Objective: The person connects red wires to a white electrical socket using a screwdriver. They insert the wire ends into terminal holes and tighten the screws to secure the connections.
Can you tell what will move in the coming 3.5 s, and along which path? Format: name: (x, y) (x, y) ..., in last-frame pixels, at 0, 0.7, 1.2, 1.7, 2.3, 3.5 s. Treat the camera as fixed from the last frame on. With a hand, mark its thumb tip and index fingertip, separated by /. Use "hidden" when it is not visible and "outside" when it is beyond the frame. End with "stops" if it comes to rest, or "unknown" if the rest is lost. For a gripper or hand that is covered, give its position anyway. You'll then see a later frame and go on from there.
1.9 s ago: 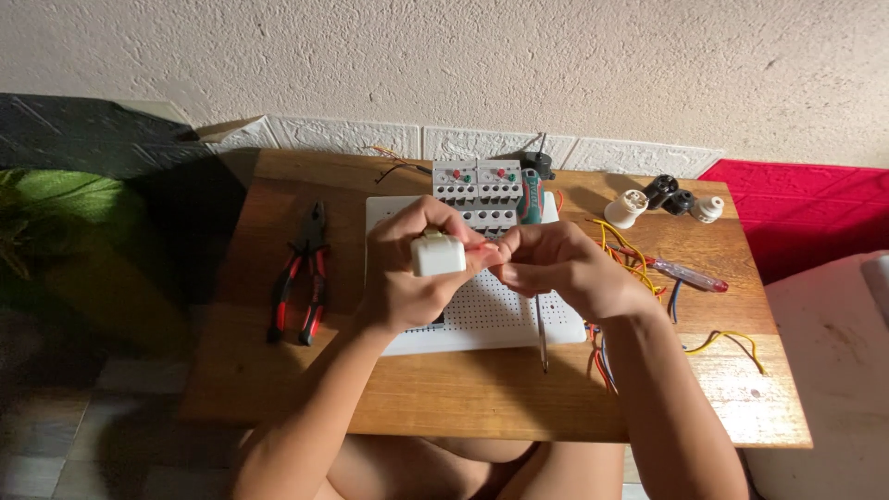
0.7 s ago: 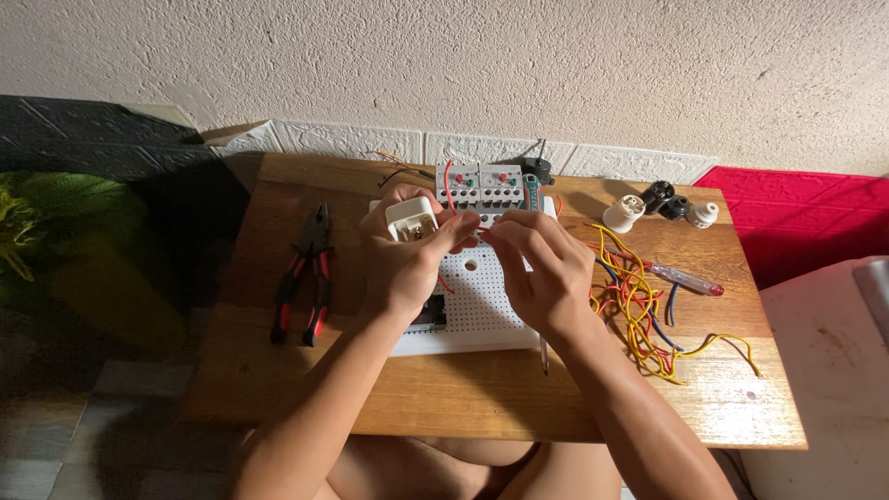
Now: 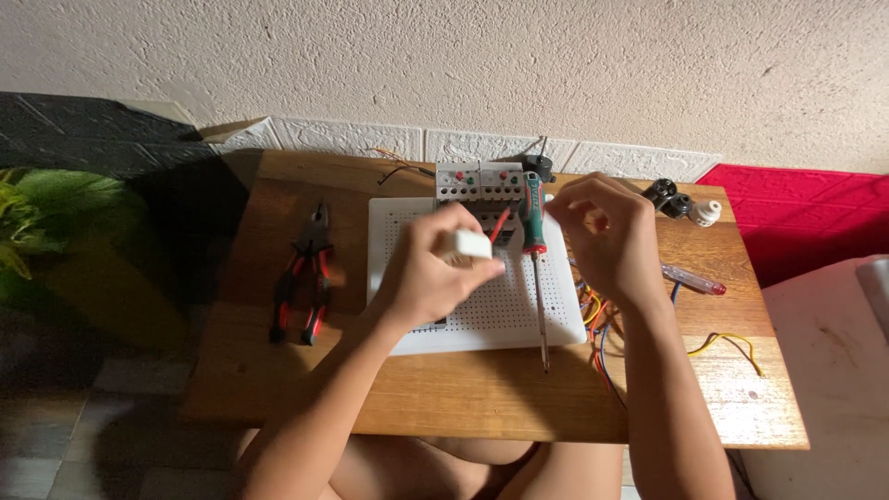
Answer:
white electrical socket: (468, 247) (452, 225) (464, 218) (463, 209) stops
green-handled screwdriver: (536, 258) (551, 248) (679, 231) (663, 229) (660, 230) (664, 222)
short red wire: (449, 277) (456, 273) (476, 258) (476, 250) (476, 250) (467, 248)
short red wire: (499, 226) (486, 285) stops
left hand: (495, 259)/(481, 246) (449, 190)/(476, 202) (450, 192)/(475, 209) (441, 189)/(463, 202) (446, 187)/(456, 208) (446, 187)/(468, 174)
right hand: (548, 210)/(548, 207) (560, 214)/(567, 183) (703, 256)/(695, 267) (691, 249)/(719, 260) (690, 242)/(802, 226) (715, 231)/(817, 208)

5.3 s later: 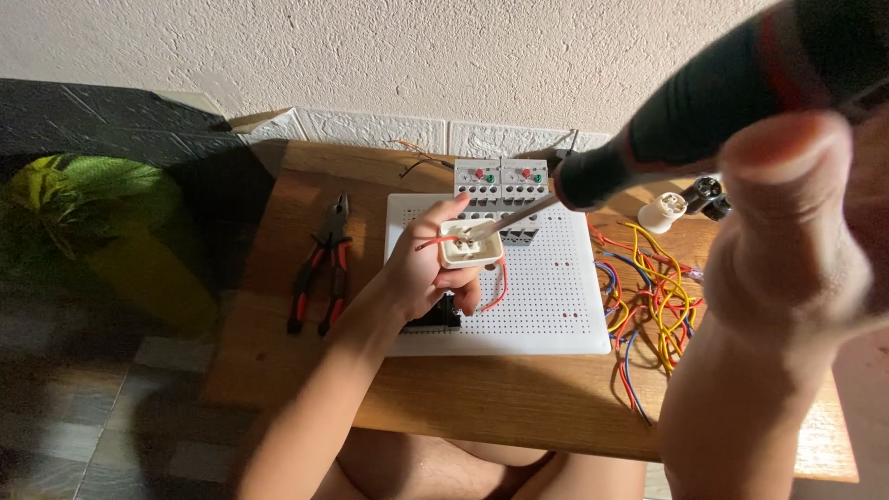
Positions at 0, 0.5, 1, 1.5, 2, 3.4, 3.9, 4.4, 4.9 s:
green-handled screwdriver: (611, 169) (616, 181) (599, 169) (611, 166) (609, 163) (617, 156) (617, 157) (612, 148) (713, 145)
left hand: (464, 199)/(501, 270) (464, 201)/(502, 277) (465, 191)/(503, 271) (461, 190)/(501, 273) (460, 188)/(503, 269) (458, 188)/(502, 270) (461, 188)/(502, 271) (460, 190)/(502, 269) (469, 203)/(476, 241)
right hand: (787, 118)/(749, 83) (848, 141)/(821, 42) (795, 143)/(858, 41) (849, 147)/(841, 36) (820, 178)/(827, 55) (851, 126)/(865, 123) (836, 90)/(803, 33) (802, 70)/(785, 4) outside

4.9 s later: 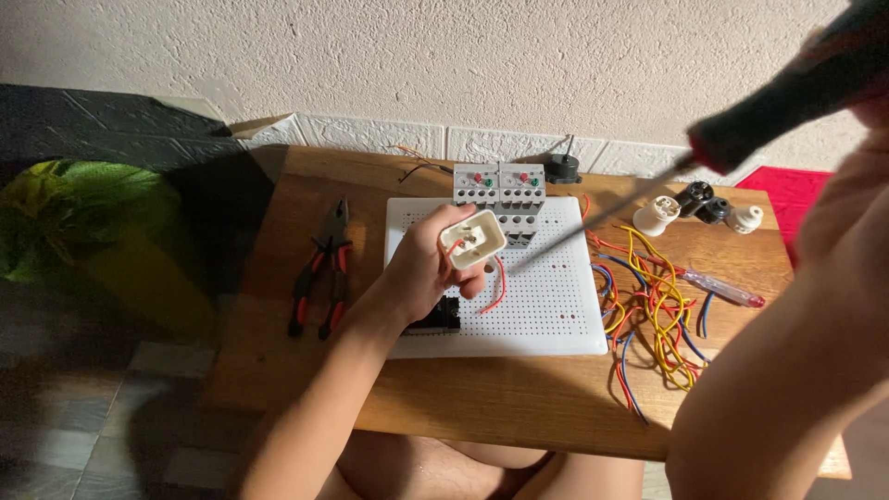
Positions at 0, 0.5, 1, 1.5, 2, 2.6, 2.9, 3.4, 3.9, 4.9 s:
white electrical socket: (472, 239) (470, 232) (468, 225) (463, 212) (460, 205) (482, 238) (485, 249) (492, 256) (499, 259) (523, 263)
green-handled screwdriver: (708, 150) (570, 251) (543, 261) stops
short red wire: (454, 247) (461, 272) (462, 261) (475, 251) (474, 251) (483, 291) (481, 303) (482, 312) (494, 313) (563, 279)
short red wire: (503, 287) (503, 287) (503, 287) (503, 287) (496, 300) (547, 214) (539, 211) (546, 217) (559, 225) (614, 239)
left hand: (471, 207)/(479, 245) (463, 199)/(486, 226) (457, 194)/(481, 220) (446, 183)/(468, 208) (441, 194)/(469, 213) (467, 226)/(510, 199) (468, 242)/(514, 194) (470, 252)/(522, 210) (477, 252)/(520, 214) (513, 297)/(531, 237)
right hand: (883, 125)/(880, 65) (570, 162)/(579, 141) (554, 191)/(568, 171) (509, 309)/(491, 293) (509, 295)/(506, 302) (548, 227)/(538, 221) (554, 226)/(538, 215) (561, 224)/(553, 218) (560, 229)/(555, 217) (565, 237)/(565, 223)

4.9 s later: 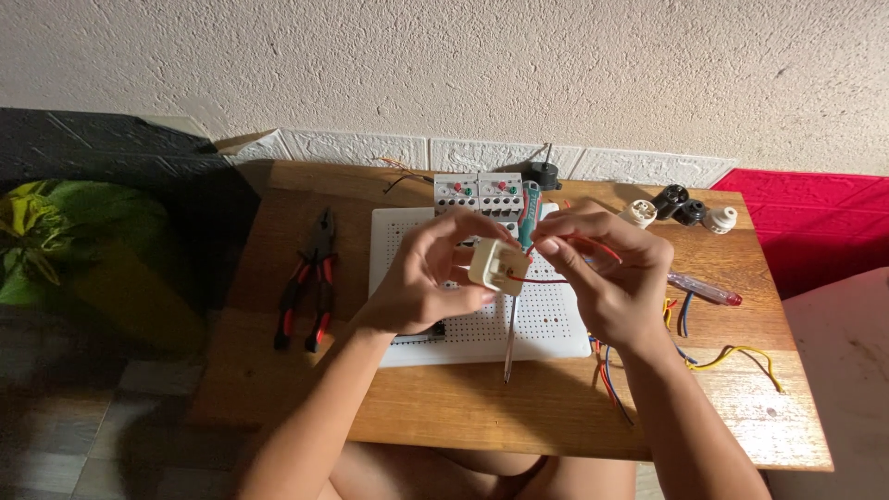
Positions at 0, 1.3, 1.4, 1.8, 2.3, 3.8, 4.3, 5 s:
white electrical socket: (499, 267) (501, 263) (501, 263) (503, 265) (503, 261) (517, 282) stops
short red wire: (538, 281) (558, 258) (558, 258) (557, 259) (554, 253) (561, 269) (558, 279) (550, 280)
short red wire: (583, 240) (568, 251) (569, 251) (564, 264) (563, 250) (564, 264) (557, 272) (554, 248)
left hand: (490, 299)/(505, 241) (502, 290)/(502, 243) (501, 289)/(502, 242) (502, 291)/(506, 243) (500, 287)/(507, 245) (508, 293)/(523, 276) (515, 298)/(528, 292) (517, 299)/(527, 287)
right hand: (537, 240)/(537, 226) (522, 243)/(537, 235) (519, 242)/(532, 235) (516, 246)/(527, 243) (528, 243)/(537, 232) (521, 261)/(529, 259) (515, 269)/(526, 264) (540, 261)/(543, 250)

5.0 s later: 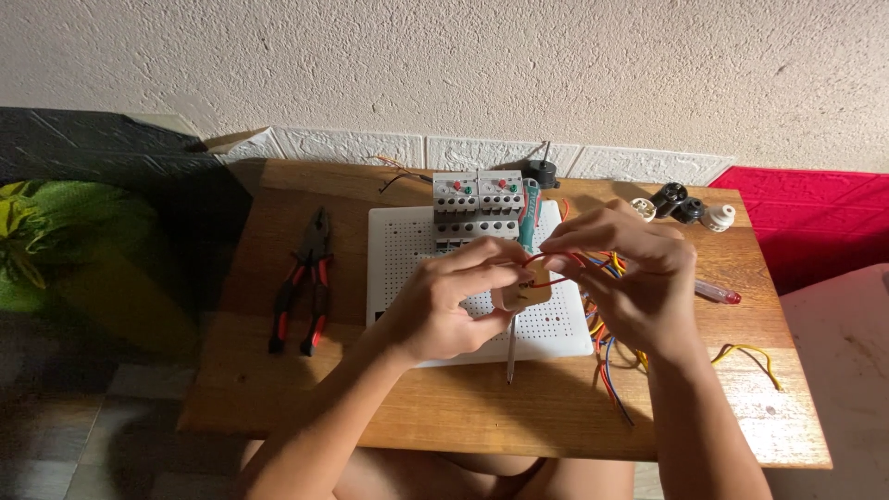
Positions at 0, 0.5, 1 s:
white electrical socket: (521, 287) (522, 288) (493, 246)
short red wire: (551, 282) (547, 280) (532, 227)
short red wire: (561, 253) (565, 251) (495, 220)
left hand: (518, 301)/(529, 290) (518, 301)/(540, 276) (495, 267)/(508, 228)
right hand: (541, 263)/(545, 251) (538, 258)/(544, 246) (521, 255)/(539, 209)

